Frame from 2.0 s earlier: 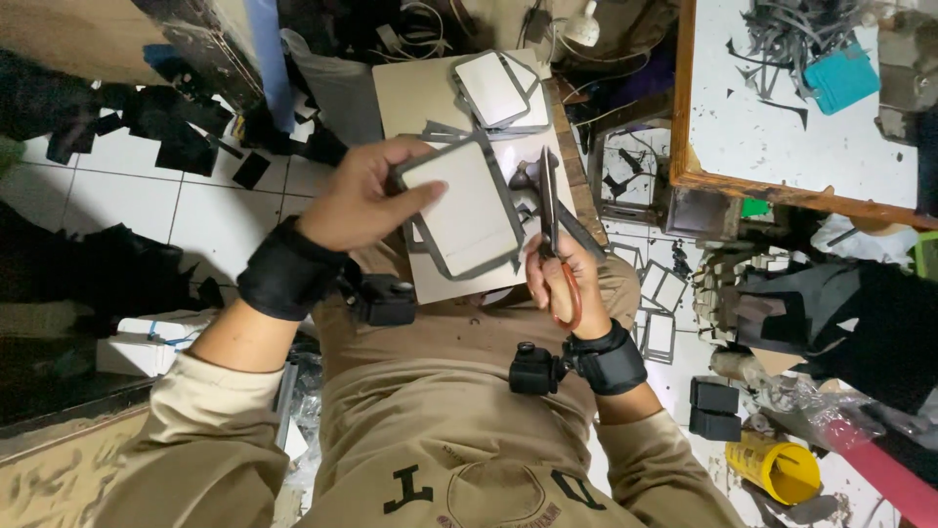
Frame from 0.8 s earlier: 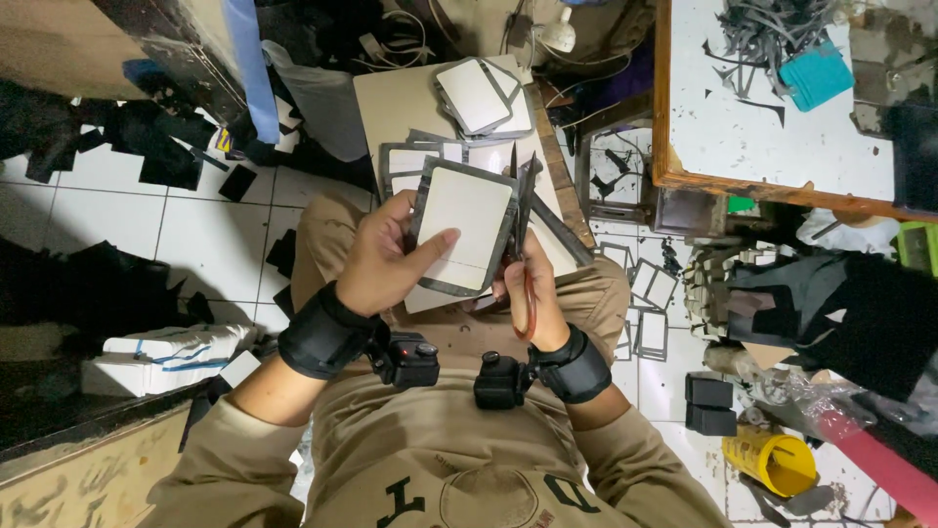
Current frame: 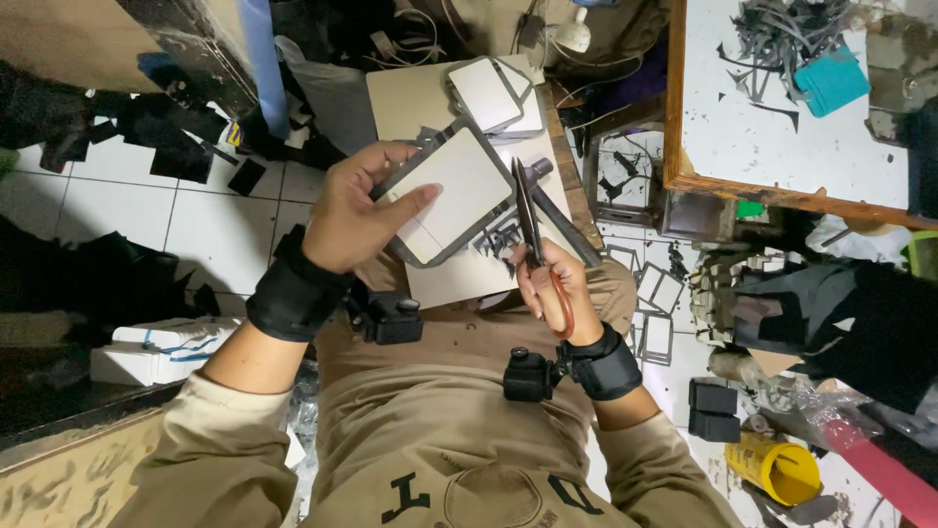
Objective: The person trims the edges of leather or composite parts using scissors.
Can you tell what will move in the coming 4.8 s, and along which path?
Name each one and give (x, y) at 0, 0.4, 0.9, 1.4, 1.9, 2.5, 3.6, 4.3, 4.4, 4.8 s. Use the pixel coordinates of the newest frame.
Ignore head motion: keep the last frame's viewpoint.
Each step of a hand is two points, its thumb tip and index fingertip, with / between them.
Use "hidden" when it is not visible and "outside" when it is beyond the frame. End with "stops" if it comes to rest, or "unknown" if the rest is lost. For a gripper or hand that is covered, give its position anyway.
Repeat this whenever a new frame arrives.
orange-handled scissors: (536, 255) (530, 254) (535, 258) (536, 259) (546, 270) (557, 259) (547, 246) (591, 255) (590, 251) (578, 238)
white panel with grey border: (444, 194) (457, 237) (460, 241) (458, 244) (449, 256) (453, 272) (503, 110) stops
left hand: (432, 190)/(425, 160) (459, 225)/(468, 206) (465, 232)/(475, 214) (462, 234)/(477, 210) (457, 248)/(472, 227) (459, 266)/(476, 243) (539, 231)/(550, 196) (515, 212)/(511, 214) (516, 229)/(511, 221) (501, 216)/(503, 203)
right hand: (533, 263)/(513, 261) (530, 264)/(504, 252) (530, 265)/(506, 231) (532, 266)/(516, 248) (543, 293)/(532, 285) (534, 279)/(530, 266) (538, 262)/(534, 254) (559, 282)/(558, 267) (561, 270)/(566, 252) (551, 250)/(560, 233)

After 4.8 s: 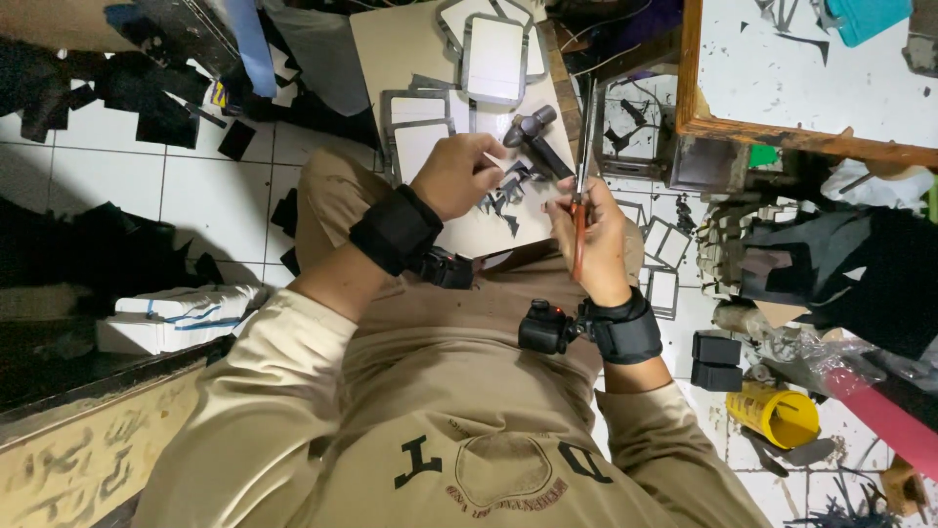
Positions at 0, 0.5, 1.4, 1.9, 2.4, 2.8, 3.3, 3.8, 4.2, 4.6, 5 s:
orange-handled scissors: (580, 194) (566, 187) (567, 177) (546, 200) (541, 197) (549, 201) (546, 210) (533, 222) (527, 212) (525, 205) (523, 204)
white panel with grey border: (418, 148) (428, 171) (483, 171) (494, 152) (494, 154) (488, 152) (464, 130) (438, 122) (445, 146) (442, 144) (450, 167)
left hand: (499, 172)/(500, 158) (428, 181)/(417, 124) (461, 177)/(445, 149) (460, 182)/(464, 169) (459, 184)/(465, 166) (454, 178)/(458, 166) (434, 135)/(434, 116) (412, 120)/(413, 100) (423, 141)/(423, 121) (418, 138)/(419, 119) (425, 153)/(424, 131)
right hand: (552, 207)/(561, 188) (548, 211)/(549, 188) (523, 193)/(544, 170) (551, 209)/(524, 164) (536, 206)/(534, 150) (553, 209)/(525, 169) (544, 224)/(519, 214) (545, 237)/(504, 228) (523, 223)/(497, 213) (517, 218)/(500, 215) (521, 212)/(487, 188)

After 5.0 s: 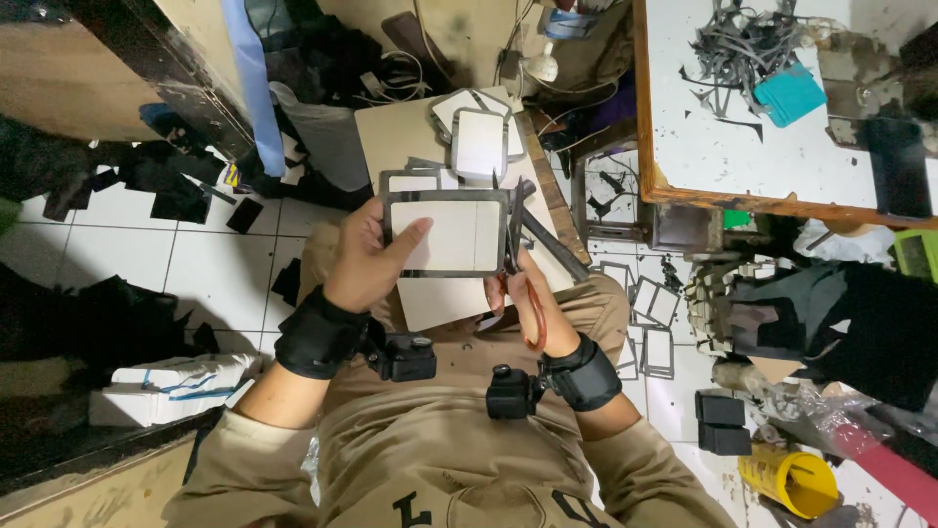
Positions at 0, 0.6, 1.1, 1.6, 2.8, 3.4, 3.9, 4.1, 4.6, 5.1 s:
orange-handled scissors: (513, 264) (518, 262) (524, 280) (522, 261) (508, 269) (512, 268) (513, 278) (516, 278) stops
white panel with grey border: (447, 233) (445, 243) (435, 237) (452, 271) (455, 256) (446, 249) (426, 241) (418, 245) (440, 275) (428, 247)
left hand: (426, 223)/(425, 204) (424, 230)/(426, 208) (420, 216)/(427, 197) (451, 246)/(452, 236) (454, 246)/(453, 228) (443, 237)/(443, 215) (437, 232)/(441, 207) (430, 232)/(430, 207) (449, 268)/(460, 242) (433, 239)/(432, 219)
right hand: (512, 272)/(481, 251) (520, 271)/(494, 251) (525, 298)/(505, 292) (510, 277)/(499, 264) (498, 277)/(492, 238) (505, 281)/(489, 270) (510, 284)/(495, 287) (512, 287)/(497, 292) (519, 287)/(493, 280) (520, 281)/(496, 278)

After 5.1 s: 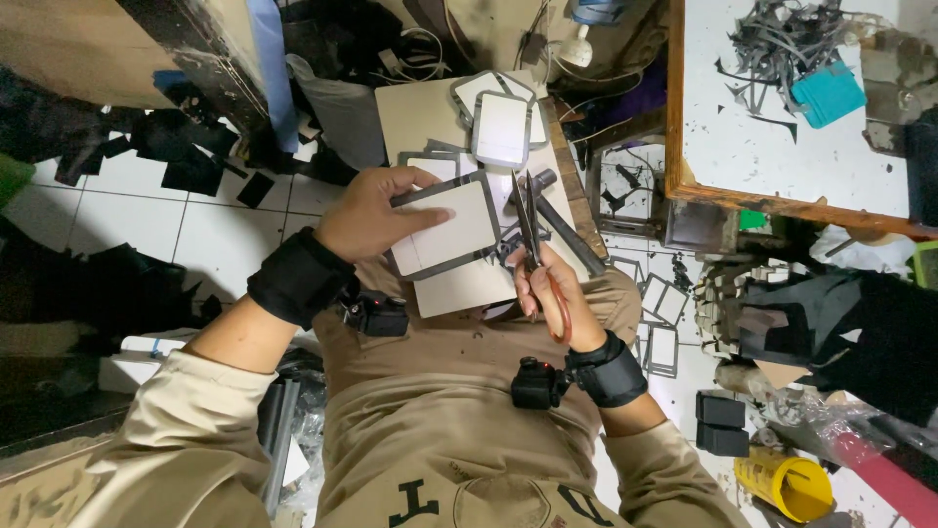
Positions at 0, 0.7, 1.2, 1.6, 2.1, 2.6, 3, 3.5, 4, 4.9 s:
white panel with grey border: (443, 226) (443, 247) stops
left hand: (448, 218)/(448, 198) (451, 238)/(455, 223) (452, 242)/(457, 228) (453, 239)/(459, 223) (453, 240)/(457, 224) stops

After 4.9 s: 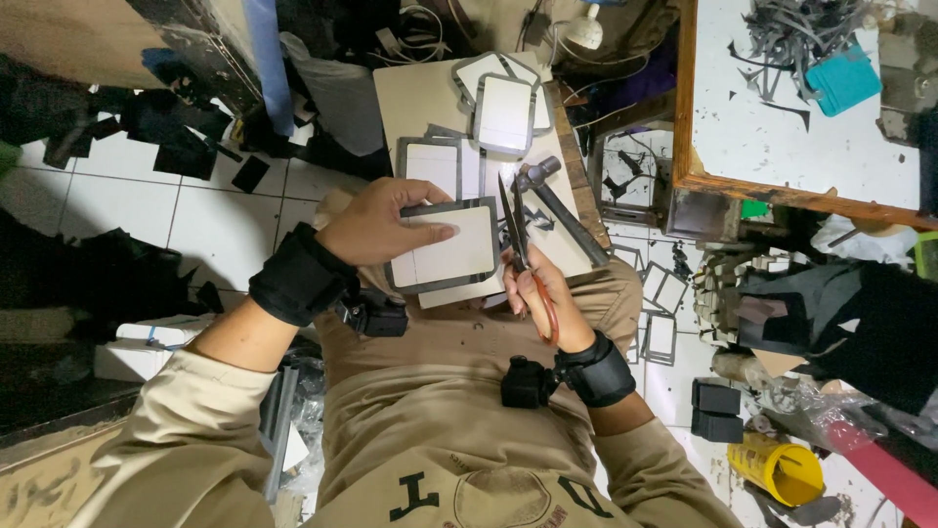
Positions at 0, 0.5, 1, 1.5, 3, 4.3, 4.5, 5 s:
orange-handled scissors: (520, 260) (519, 262) (519, 263) (520, 260) (532, 240) (536, 243) (538, 240) (540, 249)
white panel with grey border: (443, 245) (443, 247) (443, 247) (443, 243) (463, 198) (464, 197) (463, 193) (453, 172)
left hand: (453, 236)/(456, 222) (454, 236)/(453, 222) (454, 236)/(454, 222) (452, 234)/(451, 222) (438, 218)/(441, 199) (438, 217)/(442, 202) (435, 212)/(442, 193) (424, 178)/(430, 160)
right hand: (522, 269)/(498, 256) (519, 271)/(499, 260) (517, 271)/(497, 262) (521, 269)/(497, 260) (526, 243)/(507, 218) (532, 248)/(510, 220) (539, 241)/(516, 259) (544, 257)/(516, 258)

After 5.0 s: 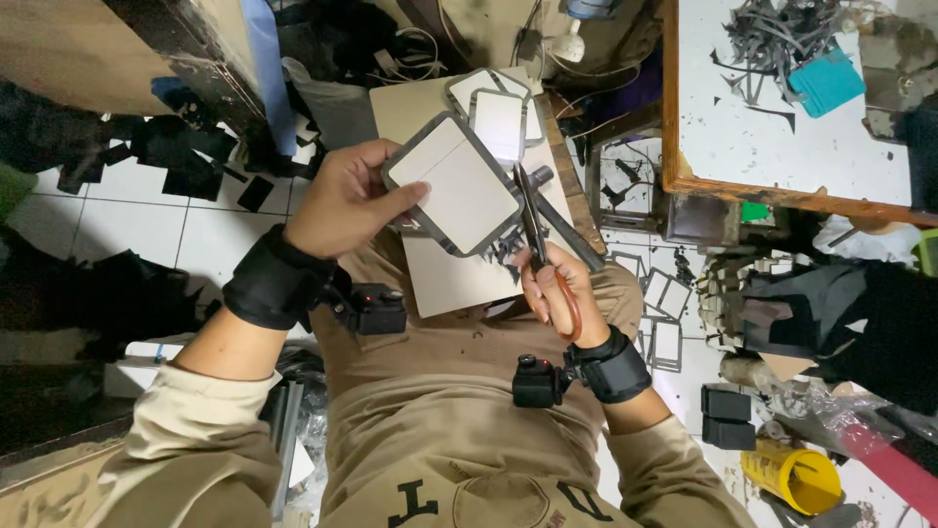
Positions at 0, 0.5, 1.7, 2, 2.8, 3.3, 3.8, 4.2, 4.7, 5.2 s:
orange-handled scissors: (538, 255) (572, 250) (594, 287) (601, 297) (605, 295) (592, 284) (583, 268) (575, 259) (557, 254) (547, 240)
white panel with grey border: (453, 183) (470, 123) (499, 112) stops
left hand: (422, 188)/(428, 171) (446, 134)/(441, 126) (525, 213)/(525, 202) (497, 201)/(500, 201) (326, 253)/(329, 256) (313, 255)/(318, 256) (328, 238)/(331, 244) (361, 217)/(363, 217) (416, 195)/(400, 182) (417, 202)/(374, 172)
right hand: (542, 262)/(515, 264) (581, 262)/(547, 259) (627, 302)/(561, 294) (629, 313)/(570, 300) (619, 308)/(574, 290) (606, 295)/(564, 276) (595, 276)/(555, 263) (587, 265)/(550, 254) (567, 255)/(532, 254) (555, 241)/(523, 243)

